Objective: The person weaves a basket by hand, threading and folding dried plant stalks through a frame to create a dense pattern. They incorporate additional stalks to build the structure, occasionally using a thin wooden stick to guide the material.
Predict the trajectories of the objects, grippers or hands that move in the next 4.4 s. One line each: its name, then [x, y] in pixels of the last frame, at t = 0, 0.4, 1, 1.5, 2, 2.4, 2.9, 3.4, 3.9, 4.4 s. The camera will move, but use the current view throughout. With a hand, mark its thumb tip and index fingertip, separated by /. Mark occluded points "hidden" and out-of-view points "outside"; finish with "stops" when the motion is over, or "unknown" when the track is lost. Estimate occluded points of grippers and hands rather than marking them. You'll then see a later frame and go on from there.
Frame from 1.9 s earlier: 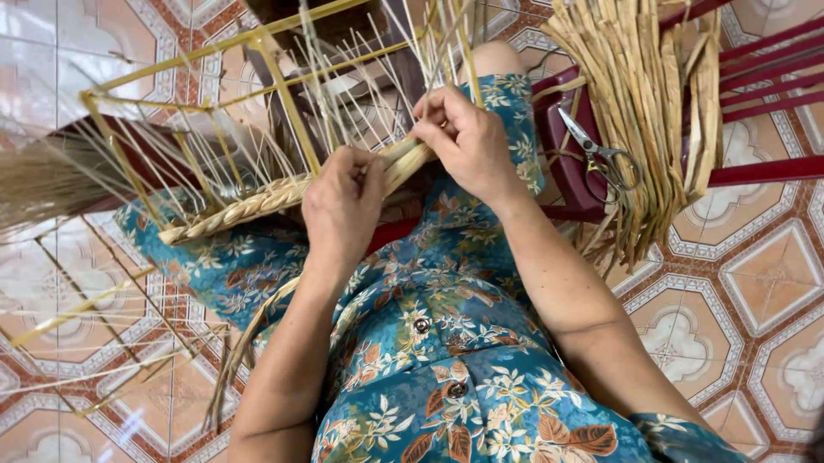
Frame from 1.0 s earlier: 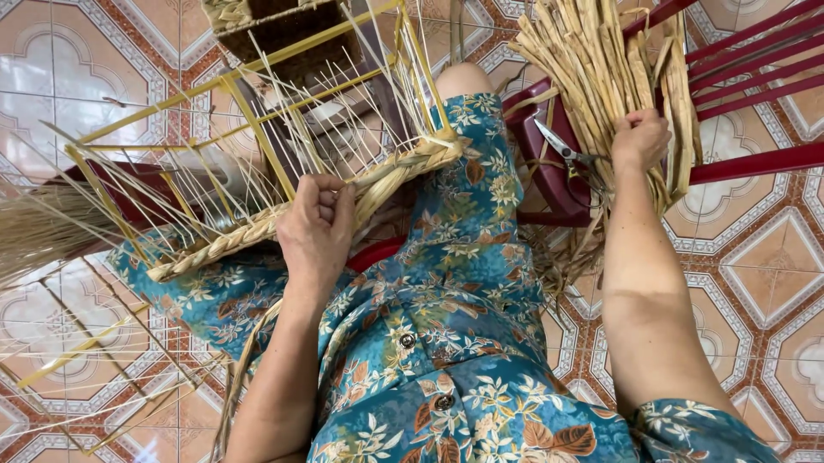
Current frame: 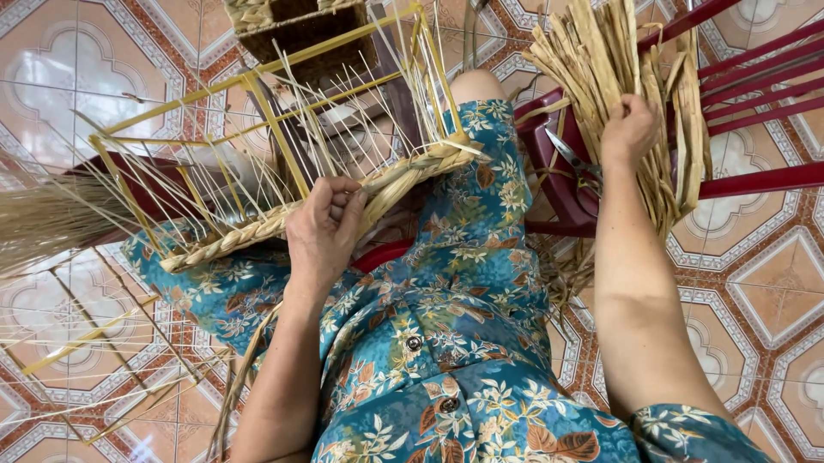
yellow wire basket frame with woven base and spokes: [296, 141] [293, 143] [295, 148] [293, 146] [294, 159] [289, 160] [290, 153] stops
long dried plant stalk: [631, 84] [649, 85] [250, 322] [289, 285] [226, 269] [210, 264] [179, 300] [204, 273] [184, 296] [180, 362]
long dried plant stalk: [270, 318] [267, 319] [287, 286] [287, 286] [287, 286] [287, 286] [287, 286] [248, 274] [265, 216] [306, 244]
left hand: [361, 194]/[354, 188] [350, 195]/[341, 185] [30, 332]/[46, 306] [144, 369]/[105, 341] [404, 169]/[393, 162] [413, 167]/[405, 157] [406, 199]/[384, 168] [381, 180]/[362, 159] [376, 169]/[373, 168] [374, 172]/[376, 141]
right hand: [615, 110]/[620, 107] [671, 137]/[662, 134] [435, 271]/[418, 256] [427, 154]/[427, 131] [442, 179]/[447, 172] [436, 197]/[438, 191] [400, 123]/[407, 122] [397, 169]/[387, 147] [391, 148]/[389, 142] [388, 145]/[377, 148]

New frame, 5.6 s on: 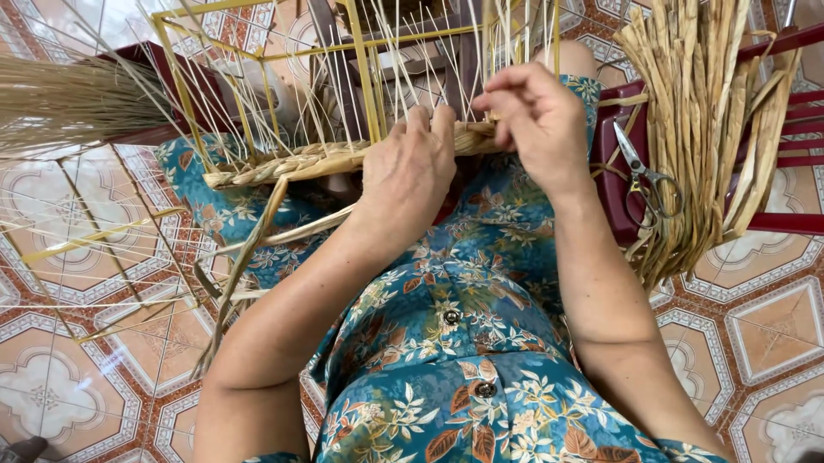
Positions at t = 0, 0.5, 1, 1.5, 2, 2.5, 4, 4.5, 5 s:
long dried plant stalk: [299, 234] [292, 162] [355, 114] [289, 144] [278, 226] [283, 221] [277, 230] stops
long dried plant stalk: [303, 172] [284, 170] [265, 167] [265, 167] [276, 206] [288, 246] [320, 119] [235, 95] [212, 192]
left hand: [436, 144]/[435, 127] [416, 133]/[414, 111] [431, 104]/[434, 88] [429, 136]/[423, 72] [398, 166]/[381, 151] [401, 176]/[416, 141] [413, 113]/[411, 113] [363, 156]/[271, 58] [383, 165]/[365, 155]
right hand: [488, 99]/[486, 90] [443, 142]/[438, 121] [462, 116]/[463, 102] [433, 119]/[430, 117] [430, 132]/[435, 126] [451, 114]/[451, 97] [446, 112]/[441, 104] [423, 123]/[416, 122] [418, 152]/[418, 138]

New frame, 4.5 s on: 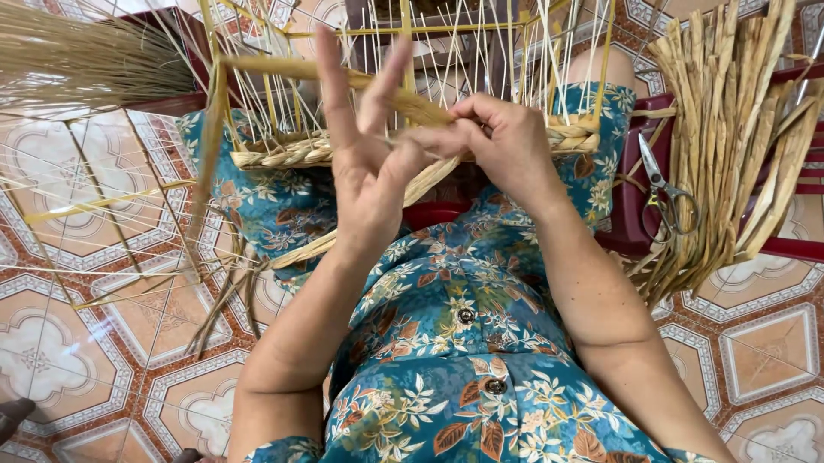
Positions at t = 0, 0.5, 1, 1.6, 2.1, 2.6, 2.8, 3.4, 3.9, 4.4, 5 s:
long dried plant stalk: [315, 247] [315, 247] [306, 251] [244, 122] [310, 81] [253, 51] [275, 147] [277, 184] [387, 188] stops
long dried plant stalk: [283, 68] [243, 166] [273, 203] [279, 205] [279, 205] [279, 205] [279, 205] [279, 205] [362, 103] [270, 59] [420, 60]
left hand: [416, 143]/[332, 33] [415, 156]/[398, 144] [433, 191]/[427, 149] [406, 130]/[382, 110] [429, 141]/[432, 128] [413, 124]/[432, 125] [413, 149]/[391, 102] [407, 193]/[415, 145] [377, 142]/[352, 114] [415, 108]/[416, 79] [382, 105]/[394, 105]
right hand: [457, 117]/[450, 116] [451, 146]/[453, 132] [460, 107]/[474, 59] [446, 136]/[444, 127] [465, 122]/[467, 113] [445, 110]/[442, 108] [441, 134]/[426, 124] [459, 102]/[457, 89] [420, 128]/[424, 126] [444, 115]/[445, 96] [442, 117]/[441, 100]

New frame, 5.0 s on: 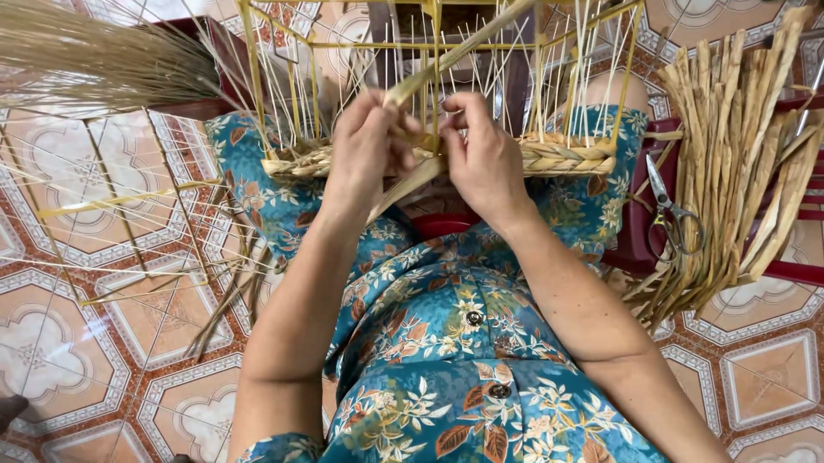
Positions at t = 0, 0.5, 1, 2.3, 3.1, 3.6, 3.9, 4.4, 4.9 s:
yellow wire basket frame with woven base and spokes: [435, 80] [423, 81] [434, 78] [478, 79] stops
long dried plant stalk: [402, 189] [402, 189] [402, 189] [435, 152] [337, 149] [293, 205] [301, 181] [391, 162] [391, 162]
long dried plant stalk: [431, 71] [391, 116] [331, 131] [306, 107] [309, 247] [309, 247] [309, 247] [231, 193] [414, 200]
left hand: [392, 113]/[404, 113] [338, 145]/[353, 148] [301, 173]/[323, 159] [404, 164]/[411, 141] [450, 124]/[451, 121] [392, 166]/[330, 115] [436, 194]/[418, 137] [378, 144]/[370, 127] [443, 114]/[440, 115]
right hand: [450, 126]/[449, 109] [561, 127]/[560, 116] [606, 95]/[611, 69] [468, 154]/[463, 119] [471, 118]/[463, 114] [455, 150]/[444, 131] [450, 116]/[451, 110] [432, 144]/[432, 135] [465, 122]/[459, 111]

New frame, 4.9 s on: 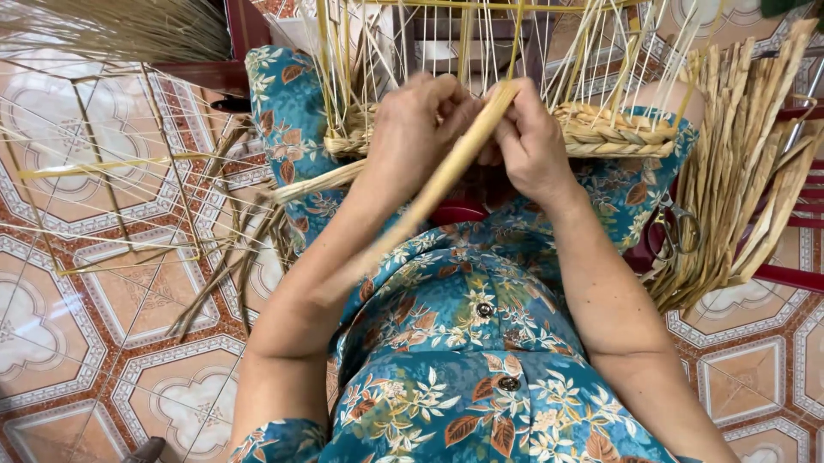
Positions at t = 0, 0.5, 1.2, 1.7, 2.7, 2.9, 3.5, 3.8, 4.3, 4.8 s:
long dried plant stalk: [322, 181] [322, 181] [312, 215] [313, 87] [293, 169] [305, 166] [379, 149] [379, 149] [379, 149] [292, 241]
long dried plant stalk: [438, 186] [243, 109] [319, 174] [307, 186] [406, 167] [406, 167] [201, 130] [315, 49] [290, 166] hidden
left hand: [473, 101]/[468, 102] [466, 214]/[410, 131] [421, 167]/[428, 136] [436, 164]/[419, 140] [385, 154]/[379, 139] [409, 185]/[405, 137] [369, 127]/[346, 114] [403, 131]/[403, 105] [404, 170]/[400, 141] [391, 197]/[393, 146]
right hand: [491, 111]/[487, 99] [460, 125]/[446, 115] [480, 113]/[475, 110] [443, 125]/[448, 119] [430, 119]/[432, 117] [431, 110]/[430, 107] [410, 132]/[406, 124] [426, 122]/[423, 111] [420, 131]/[404, 127] [413, 119]/[412, 109]

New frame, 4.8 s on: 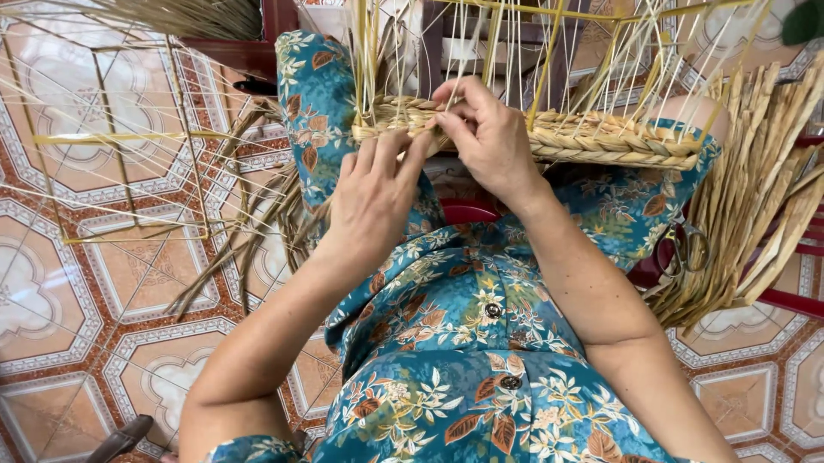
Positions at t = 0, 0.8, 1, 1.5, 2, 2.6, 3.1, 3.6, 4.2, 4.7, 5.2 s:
long dried plant stalk: [317, 219] [282, 143] [392, 158] [361, 123] [377, 144] [365, 159] [365, 159] [365, 159] [367, 145] [360, 51] [274, 54]
long dried plant stalk: hidden hidden hidden [386, 198] [386, 198] [367, 108] [429, 32] [279, 167] [241, 212] [237, 129] [232, 171]
left hand: [416, 185]/[426, 133] [419, 136]/[418, 111] [419, 100]/[415, 104] [380, 146]/[346, 87] [373, 167]/[363, 136] [367, 118]/[353, 97] [414, 114]/[410, 110] [352, 146]/[338, 135] [366, 153]/[367, 131] [378, 109]/[380, 98] [396, 132]/[386, 113]
right hand: [444, 109]/[444, 99] [433, 114]/[434, 108] [441, 106]/[437, 101] [422, 135]/[414, 118] [423, 106]/[431, 102] [399, 126]/[400, 113] [425, 106]/[421, 98] [412, 114]/[413, 111] [408, 124]/[404, 114] [399, 109]/[403, 101] [393, 108]/[386, 102]

